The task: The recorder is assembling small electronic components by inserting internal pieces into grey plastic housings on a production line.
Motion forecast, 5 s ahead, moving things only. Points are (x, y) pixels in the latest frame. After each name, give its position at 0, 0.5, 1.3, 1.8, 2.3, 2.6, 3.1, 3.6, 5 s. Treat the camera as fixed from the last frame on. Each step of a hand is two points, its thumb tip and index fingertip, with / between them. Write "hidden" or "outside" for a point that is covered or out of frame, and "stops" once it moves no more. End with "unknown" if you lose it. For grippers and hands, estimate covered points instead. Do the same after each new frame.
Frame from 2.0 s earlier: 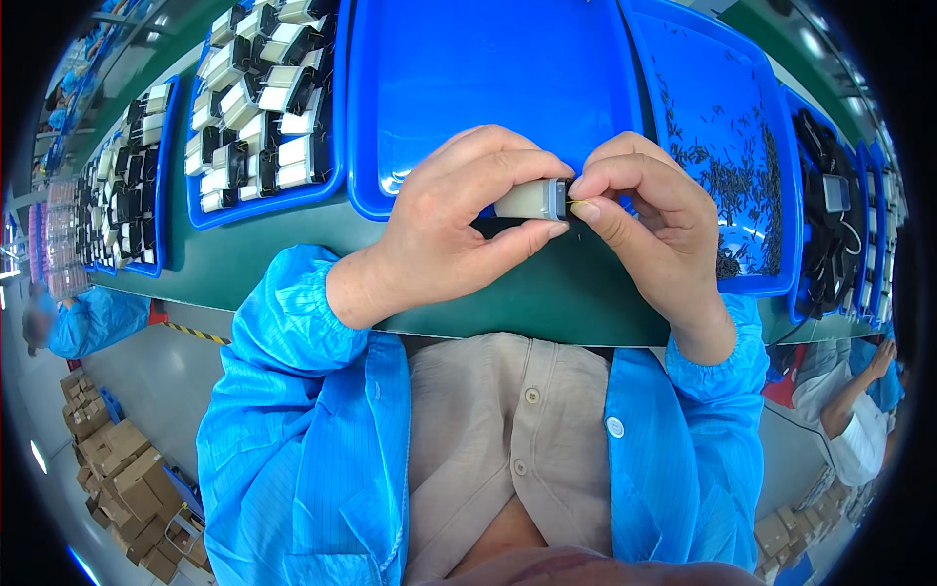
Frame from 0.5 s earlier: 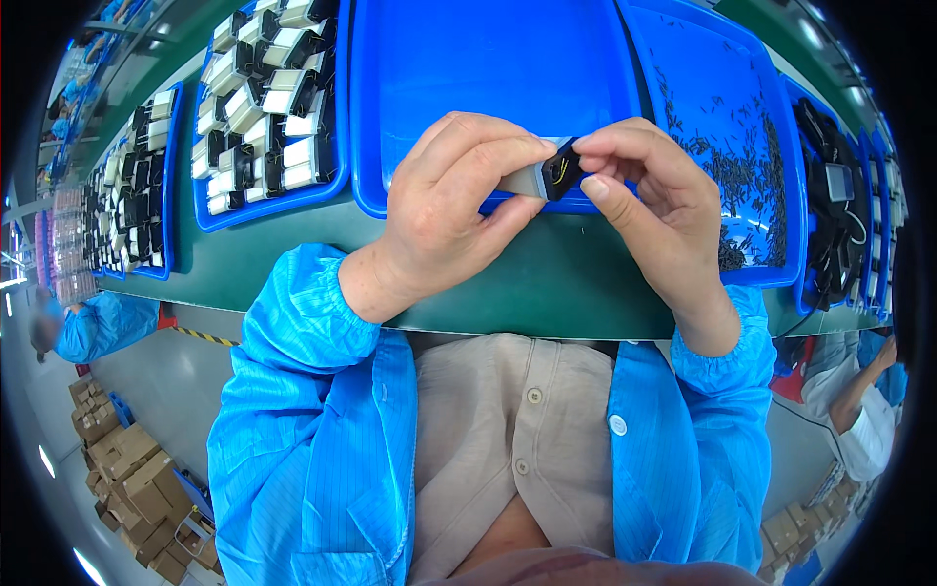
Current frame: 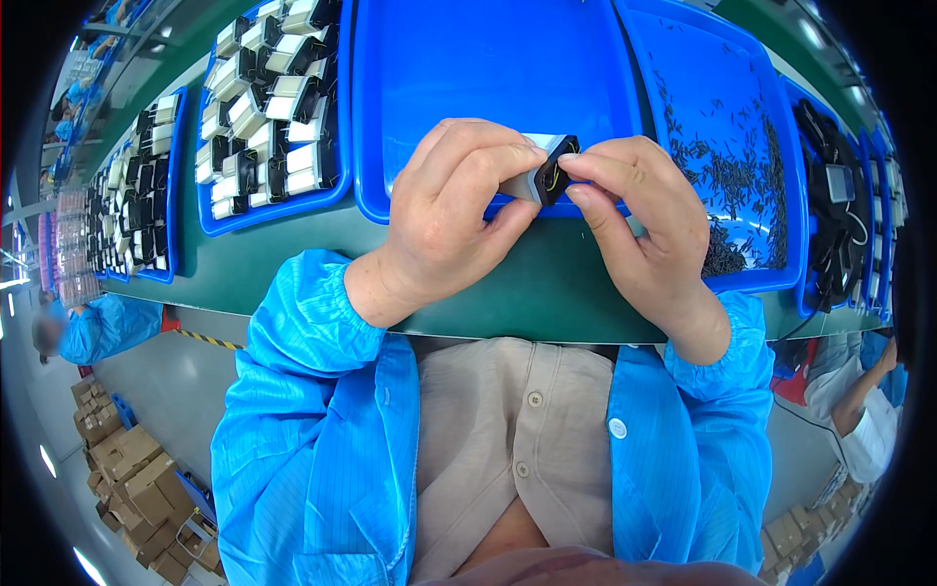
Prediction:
grey and black component with yellow wires: (542, 167) (540, 173) (548, 178) (552, 184) (553, 216) (557, 201) (559, 209) (543, 168) (233, 163)
left hand: (519, 189)/(533, 155) (520, 190)/(536, 158) (524, 190)/(546, 162) (526, 192)/(551, 169) (540, 218)/(560, 188) (551, 232)/(563, 182) (553, 235)/(569, 178) (530, 196)/(545, 149) (225, 154)/(222, 123)
right hand: (575, 193)/(571, 161) (564, 211)/(573, 183) (561, 206)/(570, 195) (563, 210)/(577, 194) (559, 220)/(580, 185) (599, 194)/(604, 157) (572, 206)/(574, 182) (686, 144)/(693, 130) (695, 197)/(692, 185)

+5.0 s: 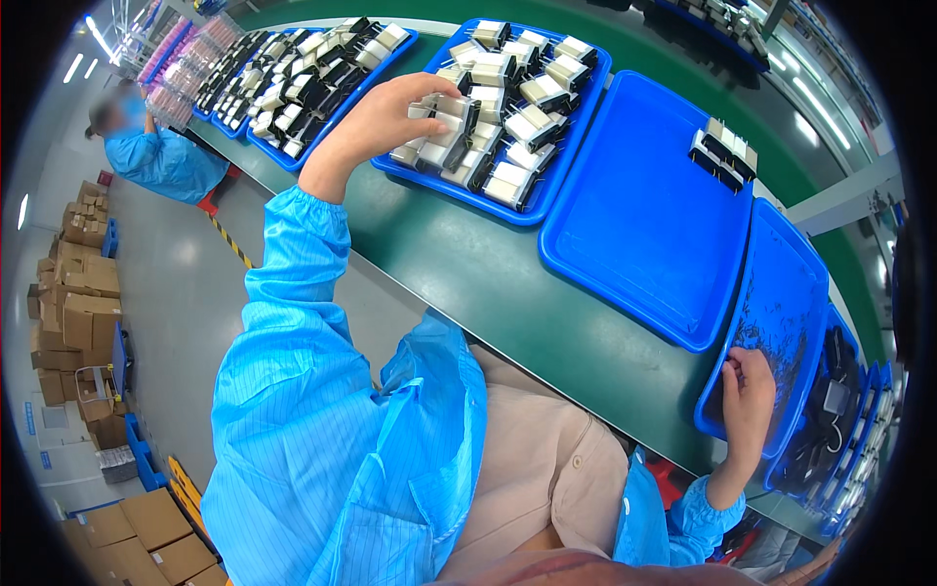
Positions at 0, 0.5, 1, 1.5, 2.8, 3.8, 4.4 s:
grey and black component with yellow wires: (447, 129) (473, 130) stops
grey and black component with yellow wires: (720, 136) (720, 136) (720, 136) (720, 140) (668, 300) stops
left hand: (443, 117)/(457, 92) (461, 111)/(472, 106) (605, 72)/(621, 69) (706, 129)/(739, 135) (672, 324)/(693, 295) (659, 314)/(677, 281) (662, 322)/(679, 290)
right hand: (733, 364)/(735, 355) (736, 355)/(739, 348) (727, 356)/(730, 350) (750, 351)/(754, 346) (716, 309)/(720, 286) (718, 328)/(725, 322) (720, 317)/(719, 304)

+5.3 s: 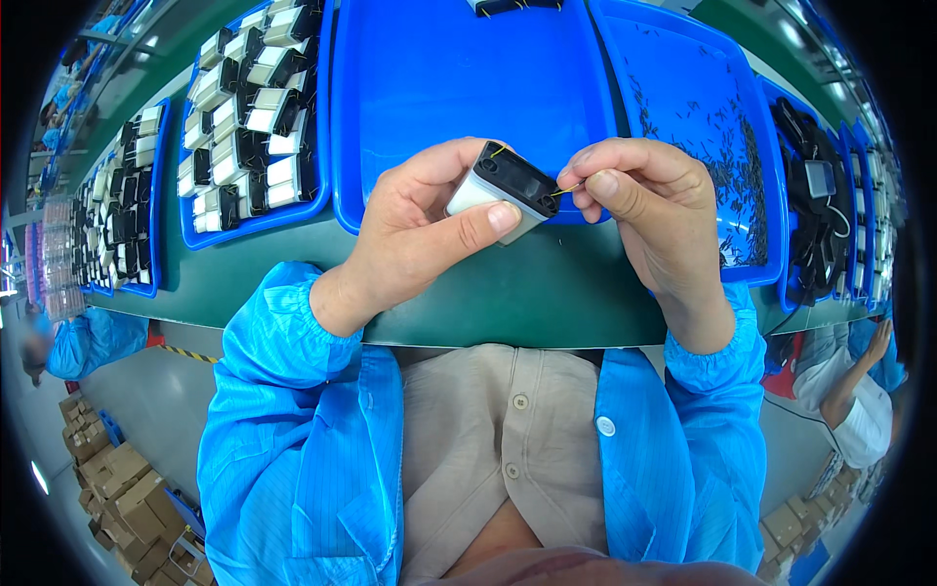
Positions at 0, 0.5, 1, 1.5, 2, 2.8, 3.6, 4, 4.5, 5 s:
grey and black component with yellow wires: (504, 192) (508, 190) (510, 200) (520, 218) (527, 216) (518, 178) (469, 171) (476, 177) (507, 175) (524, 193)
left hand: (507, 217)/(519, 164) (512, 218)/(523, 161) (519, 234)/(532, 174) (516, 247)/(535, 186) (513, 239)/(540, 196) (522, 210)/(517, 156) (472, 194)/(459, 138) (483, 205)/(473, 146) (511, 201)/(508, 139) (529, 225)/(532, 166)
right hand: (593, 178)/(572, 164) (569, 197)/(557, 175) (574, 205)/(563, 196) (568, 232)/(566, 208) (575, 222)/(567, 195) (679, 219)/(684, 213) (695, 155)/(699, 154) (712, 148)/(719, 148) (724, 158)/(727, 153) (609, 196)/(615, 189)

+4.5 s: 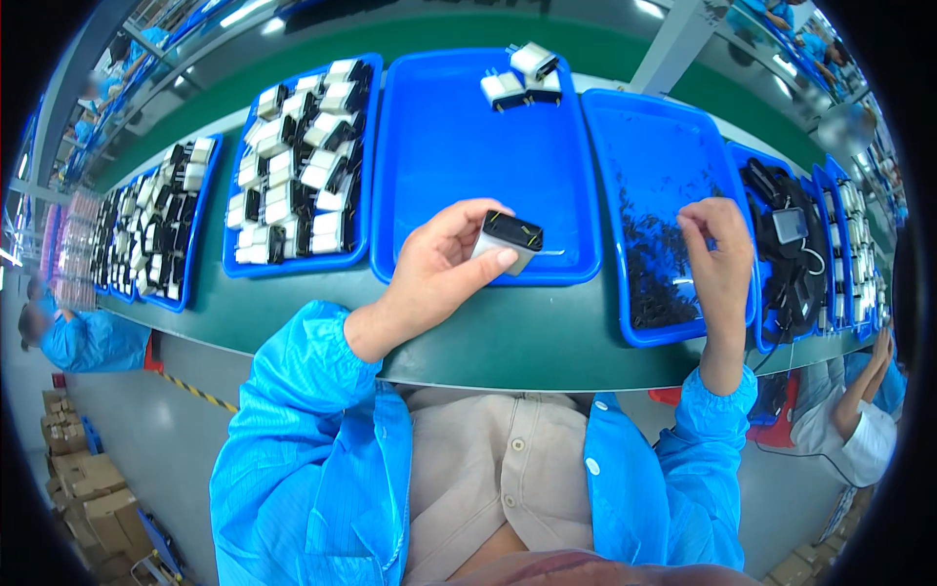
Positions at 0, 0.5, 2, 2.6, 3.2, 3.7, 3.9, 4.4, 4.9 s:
grey and black component with yellow wires: (508, 240) (520, 255) (528, 266) (528, 261) (529, 263) (528, 271) stops
left hand: (510, 260)/(509, 213) (524, 280)/(527, 233) (539, 290)/(545, 243) (540, 284)/(546, 236) (540, 284)/(546, 239) (539, 292)/(541, 249) (540, 293)/(543, 247) (542, 294)/(546, 248) (533, 298)/(538, 252)
right hand: (687, 218)/(689, 213) (585, 255)/(588, 248) (573, 263)/(576, 260) (573, 264)/(573, 264) (567, 267)/(569, 266) stops

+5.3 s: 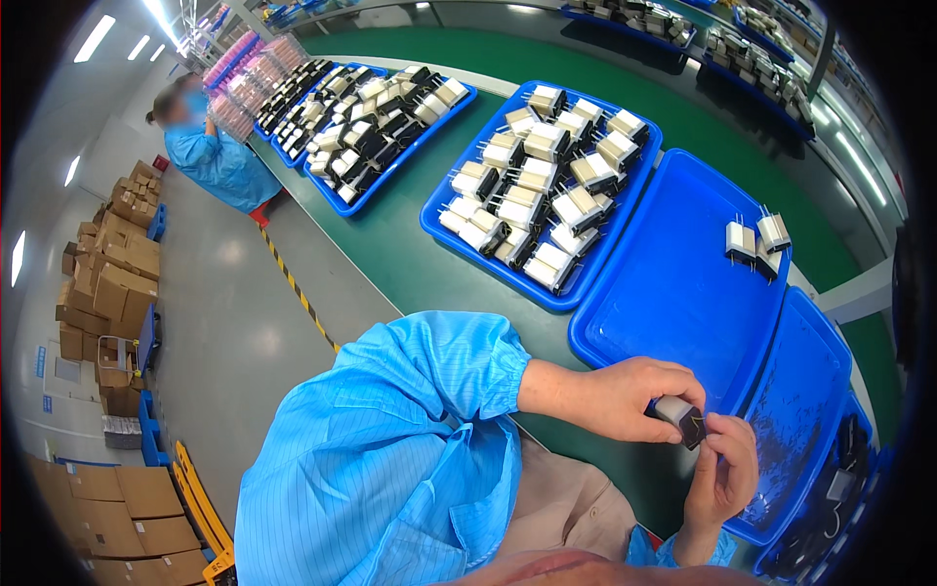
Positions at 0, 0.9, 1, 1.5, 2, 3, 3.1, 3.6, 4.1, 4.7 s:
grey and black component with yellow wires: (679, 419) (675, 401) stops
left hand: (668, 440)/(696, 410) (666, 419)/(692, 384) (662, 413)/(689, 382) (656, 409)/(690, 386) (657, 407)/(691, 384) (660, 408)/(691, 384) stops
right hand: (705, 440)/(712, 438) (717, 415)/(723, 406) (720, 414)/(724, 403) (714, 414)/(712, 401) (712, 413)/(710, 400) (714, 415)/(711, 403) (713, 415)/(710, 402) (705, 410)/(705, 399) (739, 409)/(745, 395) (717, 423)/(726, 421)

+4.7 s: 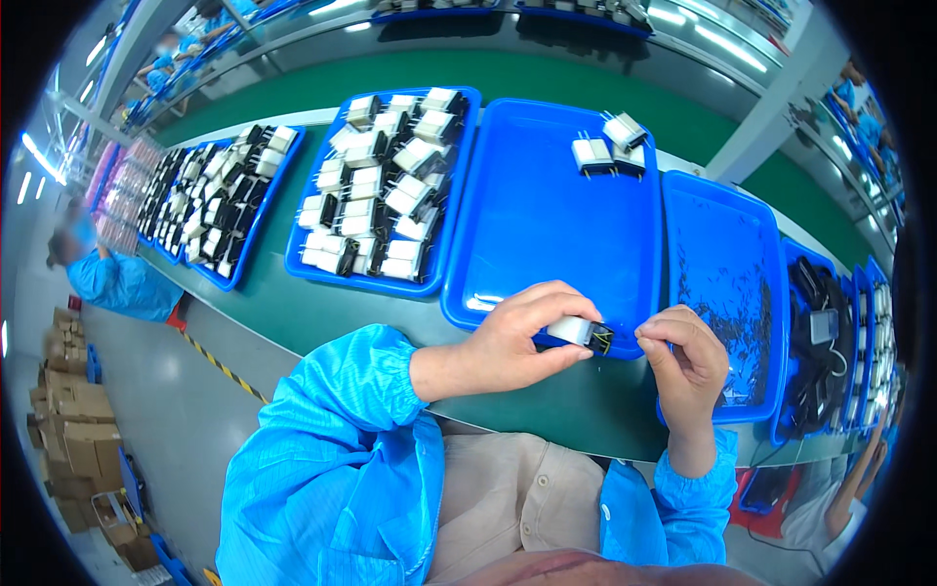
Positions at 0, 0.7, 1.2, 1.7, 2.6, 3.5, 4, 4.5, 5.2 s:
grey and black component with yellow wires: (580, 333) (586, 363) (587, 373) (585, 382) (597, 377) (590, 335) (395, 98) (281, 55) (511, 146)
left hand: (579, 354)/(592, 316) (583, 385)/(609, 350) (580, 401)/(611, 364) (581, 411)/(613, 374) (589, 405)/(621, 371) (587, 364)/(612, 323) (387, 100)/(377, 73) (283, 41)/(272, 37) (515, 156)/(493, 104)
right hand: (639, 338)/(647, 332) (623, 331)/(632, 323) (614, 353)/(617, 344) (614, 366)/(620, 356) (625, 359)/(633, 355) (657, 334)/(660, 335) (652, 328)/(655, 330) (653, 322)/(653, 325) (660, 304)/(661, 303)

